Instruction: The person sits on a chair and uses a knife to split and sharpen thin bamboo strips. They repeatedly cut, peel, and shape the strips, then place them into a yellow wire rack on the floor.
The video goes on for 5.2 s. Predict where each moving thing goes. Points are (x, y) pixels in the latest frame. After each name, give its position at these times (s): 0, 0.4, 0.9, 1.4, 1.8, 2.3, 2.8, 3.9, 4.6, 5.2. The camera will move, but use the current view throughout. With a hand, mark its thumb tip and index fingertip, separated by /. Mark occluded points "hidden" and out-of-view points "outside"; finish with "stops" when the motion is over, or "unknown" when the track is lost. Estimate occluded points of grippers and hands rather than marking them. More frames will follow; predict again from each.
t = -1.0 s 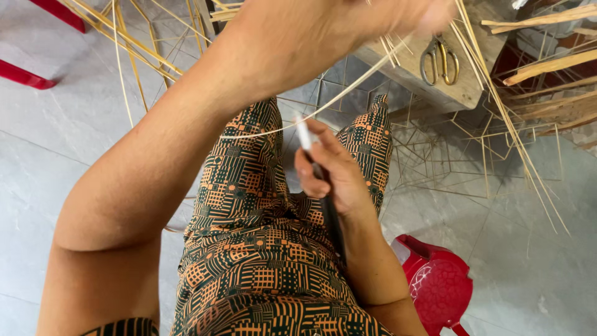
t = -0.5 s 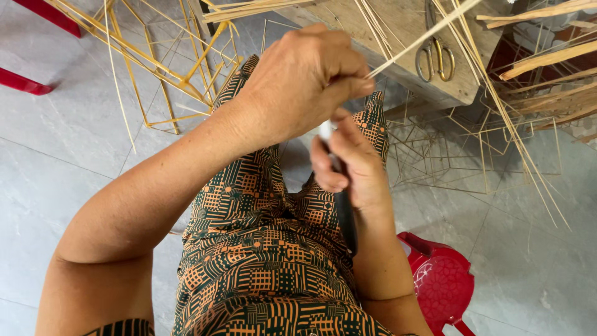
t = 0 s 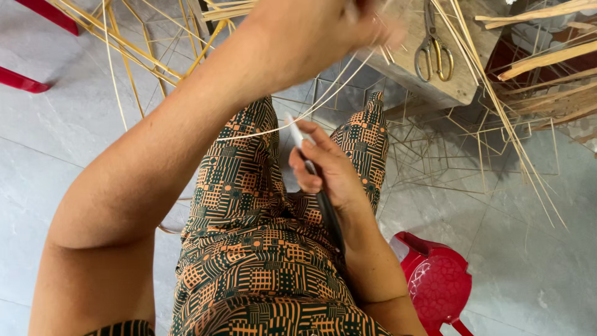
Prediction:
black-handled knife: (317, 185) (334, 181) (297, 187) (307, 190) (307, 193) (307, 190) (307, 189) (311, 189) (321, 182) (341, 153)
pair of thin split bamboo strips: (331, 93) (356, 90) (327, 45) (145, 6) (135, 39) (142, 48) (139, 29) (122, 22) outside (131, 0)
right hand: (305, 143)/(294, 126) (329, 130)/(318, 104) (284, 154)/(273, 141) (294, 156)/(282, 146) (294, 156)/(283, 148) (296, 157)/(285, 150) (297, 155)/(286, 148) (303, 153)/(293, 148) (318, 144)/(307, 138) (348, 113)/(339, 107)

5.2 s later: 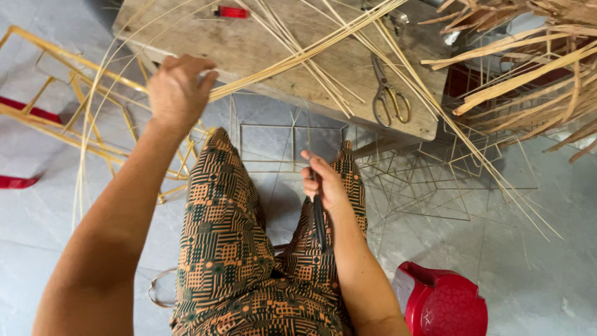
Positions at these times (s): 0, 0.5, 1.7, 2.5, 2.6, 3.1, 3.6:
black-handled knife: (316, 198) (317, 183) (315, 189) (316, 203) (310, 210) (312, 231) (289, 243)
bundle of long bamboo strips: (303, 56) (289, 58) (305, 47) stops
single long bamboo strip: hidden hidden (243, 54) (50, 230) outside (137, 258) (219, 293)
left hand: (212, 74)/(209, 67) (281, 57)/(277, 57) (283, 33)/(280, 32) (72, 237)/(59, 238) outside (135, 259)/(133, 257) (227, 298)/(229, 282)
right hand: (314, 159)/(306, 154) (315, 152)/(306, 147) (314, 154)/(305, 148) (311, 165)/(297, 161) (304, 175)/(290, 169) (326, 200)/(309, 181) (282, 226)/(273, 226)

